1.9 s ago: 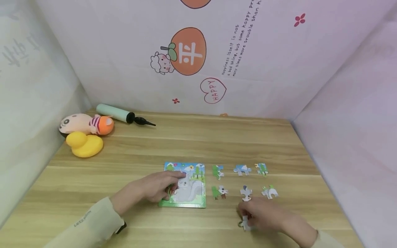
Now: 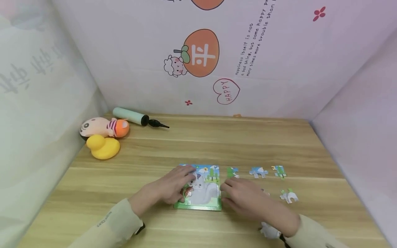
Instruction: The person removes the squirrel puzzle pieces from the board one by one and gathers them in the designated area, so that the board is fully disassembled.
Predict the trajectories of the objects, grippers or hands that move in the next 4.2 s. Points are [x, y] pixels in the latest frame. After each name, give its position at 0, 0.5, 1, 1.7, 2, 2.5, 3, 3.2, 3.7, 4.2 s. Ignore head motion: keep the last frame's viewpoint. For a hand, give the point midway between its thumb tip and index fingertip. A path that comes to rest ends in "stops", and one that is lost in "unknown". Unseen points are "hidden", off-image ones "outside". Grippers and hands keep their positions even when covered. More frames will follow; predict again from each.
green and brown corner puzzle piece: [185, 200] [186, 198] [184, 200] [187, 200] [210, 197] [237, 225] [239, 230] stops
right hand: [227, 198] [192, 196] [187, 196] [192, 201] [211, 199] [237, 225] [240, 230] [240, 230] [240, 229] [239, 227]

